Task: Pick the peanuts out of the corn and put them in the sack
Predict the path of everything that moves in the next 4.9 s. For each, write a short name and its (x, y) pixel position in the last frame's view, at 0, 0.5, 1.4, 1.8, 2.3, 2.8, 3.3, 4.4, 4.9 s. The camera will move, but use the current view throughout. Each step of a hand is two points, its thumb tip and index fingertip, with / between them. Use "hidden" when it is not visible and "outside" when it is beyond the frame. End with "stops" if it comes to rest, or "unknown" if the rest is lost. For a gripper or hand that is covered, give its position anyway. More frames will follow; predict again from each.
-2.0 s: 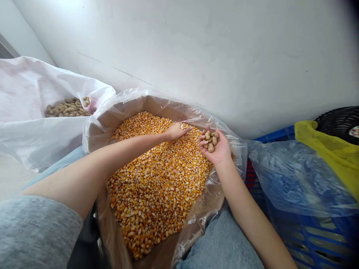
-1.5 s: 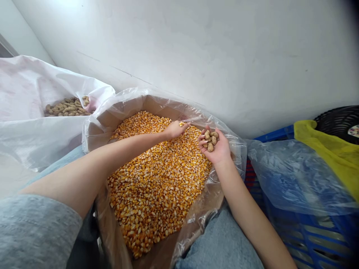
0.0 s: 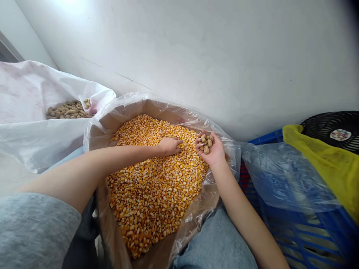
handful of yellow corn kernels: hidden hidden hidden hidden hidden hidden (175, 136) (181, 115) (177, 112)
left hand: (184, 150)/(181, 145) (190, 128)/(183, 130) (194, 122)/(184, 131) (195, 124)/(186, 132) (179, 157)/(188, 143) (178, 162)/(181, 152) (184, 140)/(175, 143) (193, 114)/(186, 124) (186, 110)/(182, 119)

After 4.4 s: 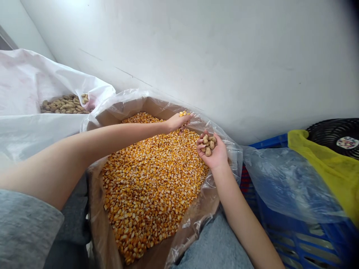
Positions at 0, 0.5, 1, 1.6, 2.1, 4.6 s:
left hand: (195, 114)/(187, 124) (188, 110)/(183, 119) (184, 126)/(188, 124) (180, 157)/(182, 143) (193, 193)/(202, 184) (189, 154)/(185, 152)

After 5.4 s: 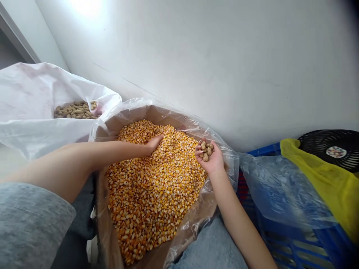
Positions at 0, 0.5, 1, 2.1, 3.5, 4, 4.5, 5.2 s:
left hand: (165, 139)/(164, 137) (187, 140)/(188, 141) (171, 136)/(171, 134) (181, 154)/(178, 155) (198, 176)/(199, 177) (205, 180)/(210, 177) (204, 183)/(206, 180) (188, 182)/(190, 181)

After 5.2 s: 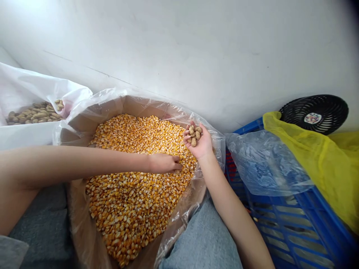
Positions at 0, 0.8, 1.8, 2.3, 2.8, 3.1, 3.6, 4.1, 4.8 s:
left hand: (176, 173)/(178, 171) (127, 128)/(135, 125) (20, 107)/(44, 102) (154, 148)/(158, 139) (143, 143)/(145, 140) (138, 133)/(139, 127) (137, 157)/(147, 148) (142, 142)/(147, 144) (135, 158)/(141, 158)
right hand: (198, 125)/(193, 122) (195, 126)/(190, 123) (130, 109)/(127, 108) (190, 171)/(190, 170) (180, 155)/(176, 152) (178, 139)/(176, 141) (161, 164)/(159, 165) (154, 129)/(153, 122) (144, 161)/(144, 164)

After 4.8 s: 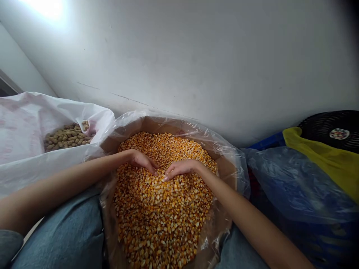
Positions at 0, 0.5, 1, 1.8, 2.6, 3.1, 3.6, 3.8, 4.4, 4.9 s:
left hand: (157, 176)/(161, 176) (158, 149)/(160, 148) (159, 164)/(161, 154) (146, 146)/(147, 147) (150, 134)/(150, 132) (162, 134)/(164, 130) (150, 139)/(150, 137) (157, 140)/(155, 138) (159, 159)/(157, 148) (145, 140)/(149, 139)
right hand: (166, 180)/(165, 183) (168, 161)/(163, 166) (175, 148)/(171, 146) (171, 150)/(168, 149) (162, 167)/(165, 170) (175, 143)/(168, 147) (174, 146)/(169, 150) (175, 146)/(169, 150) (173, 147)/(169, 150) (179, 142)/(174, 145)

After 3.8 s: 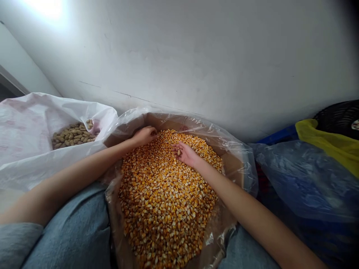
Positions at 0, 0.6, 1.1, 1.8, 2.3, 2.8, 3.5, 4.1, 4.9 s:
left hand: (160, 137)/(158, 135) (163, 156)/(161, 144) (148, 137)/(152, 136) (149, 137)/(150, 138) (154, 139)/(153, 138) (164, 144)/(166, 143) (166, 145)/(166, 145) (143, 139)/(142, 139) (155, 138)/(155, 137)
right hand: (178, 142)/(173, 146) (176, 143)/(172, 146) (182, 138)/(177, 141) (180, 141)/(175, 145) (178, 143)/(173, 146) (176, 144)/(172, 148) (175, 146)/(171, 149) (173, 147)/(172, 148) (165, 154)/(167, 154)

